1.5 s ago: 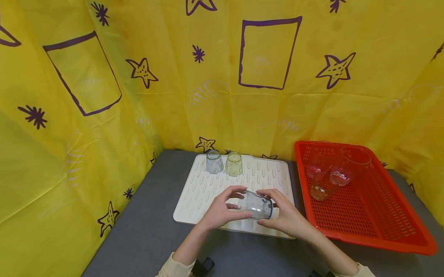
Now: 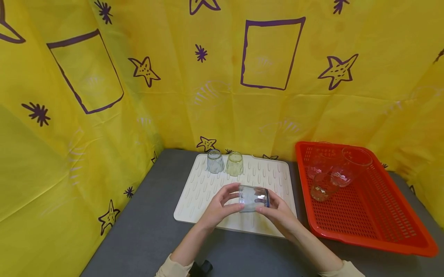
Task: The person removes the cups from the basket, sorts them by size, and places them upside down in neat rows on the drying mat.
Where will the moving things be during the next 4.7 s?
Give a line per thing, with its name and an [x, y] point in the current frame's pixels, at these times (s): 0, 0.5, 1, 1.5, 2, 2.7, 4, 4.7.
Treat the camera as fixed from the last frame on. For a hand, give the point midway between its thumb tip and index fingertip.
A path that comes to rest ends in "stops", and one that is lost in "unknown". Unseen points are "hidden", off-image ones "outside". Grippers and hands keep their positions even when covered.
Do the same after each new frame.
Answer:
small blue-gray glass: [253, 199] [257, 182] [259, 170] [258, 167] stops
left hand: [239, 196] [202, 182] [185, 187] [187, 191] stops
right hand: [254, 198] [258, 181] [259, 170] [257, 165] [254, 163] [255, 158] [314, 163] [329, 182]

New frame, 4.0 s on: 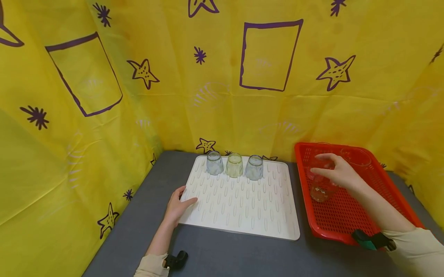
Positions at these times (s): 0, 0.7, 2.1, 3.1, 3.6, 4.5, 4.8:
small yellow-green glass: [322, 190] [323, 188] [327, 183] [312, 175] [290, 182] [264, 193] [259, 197]
left hand: [186, 194] [187, 195] [187, 195] [187, 193] [198, 190] [245, 196] [249, 198]
right hand: [313, 164] [328, 182] [329, 178] [317, 169] [291, 176] [262, 189] [256, 194]

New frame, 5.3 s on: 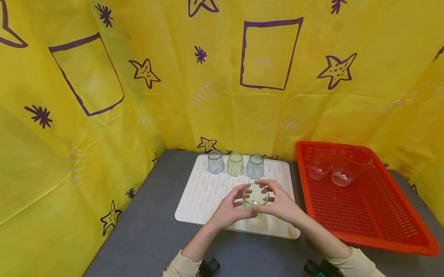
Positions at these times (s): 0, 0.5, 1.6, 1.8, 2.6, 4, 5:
small yellow-green glass: [255, 198] [251, 197] [253, 195] [254, 196] [255, 204] [257, 189] [277, 172]
left hand: [252, 199] [247, 196] [247, 196] [246, 195] [246, 200] [224, 186] [184, 188]
right hand: [252, 196] [259, 194] [253, 203] [256, 204] [255, 210] [258, 190] [277, 173]

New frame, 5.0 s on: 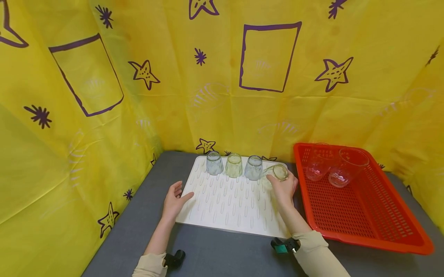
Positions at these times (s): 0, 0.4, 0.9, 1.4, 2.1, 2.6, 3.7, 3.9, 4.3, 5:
right hand: [276, 174] [275, 170] [274, 168] [274, 168] [267, 160] [288, 148] [362, 159] [362, 161] [356, 161] [354, 164]

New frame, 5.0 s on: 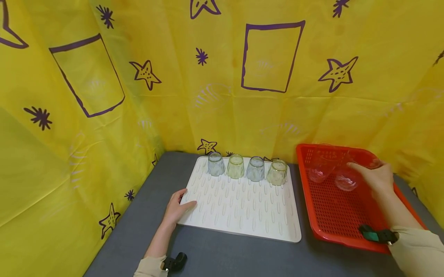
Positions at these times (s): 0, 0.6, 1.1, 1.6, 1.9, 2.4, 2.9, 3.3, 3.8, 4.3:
tall clear glass: [354, 171] [362, 159] [334, 161] [307, 173] [294, 181] [276, 192] [262, 203] [258, 207] [255, 207] [253, 199]
left hand: [187, 198] [187, 198] [187, 199] [188, 197] [196, 195] [230, 198] [252, 205] [254, 205] [251, 205] [241, 196]
right hand: [358, 166] [372, 149] [346, 150] [313, 162] [298, 169] [278, 184] [262, 195] [255, 201] [257, 202] [259, 203]

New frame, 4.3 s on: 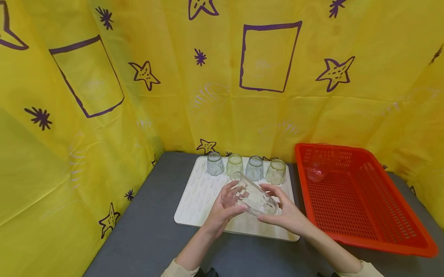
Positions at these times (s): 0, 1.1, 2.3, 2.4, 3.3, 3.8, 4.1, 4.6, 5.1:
tall clear glass: [251, 198] [250, 209] [248, 202] [248, 202] [233, 195] [220, 189] [214, 186] [211, 184] [211, 185]
left hand: [240, 195] [238, 202] [231, 198] [230, 198] [205, 188] [178, 190] [180, 193] [182, 196] [183, 196]
right hand: [257, 202] [256, 213] [259, 201] [259, 200] [243, 186] [222, 180] [213, 178] [208, 177] [205, 176]

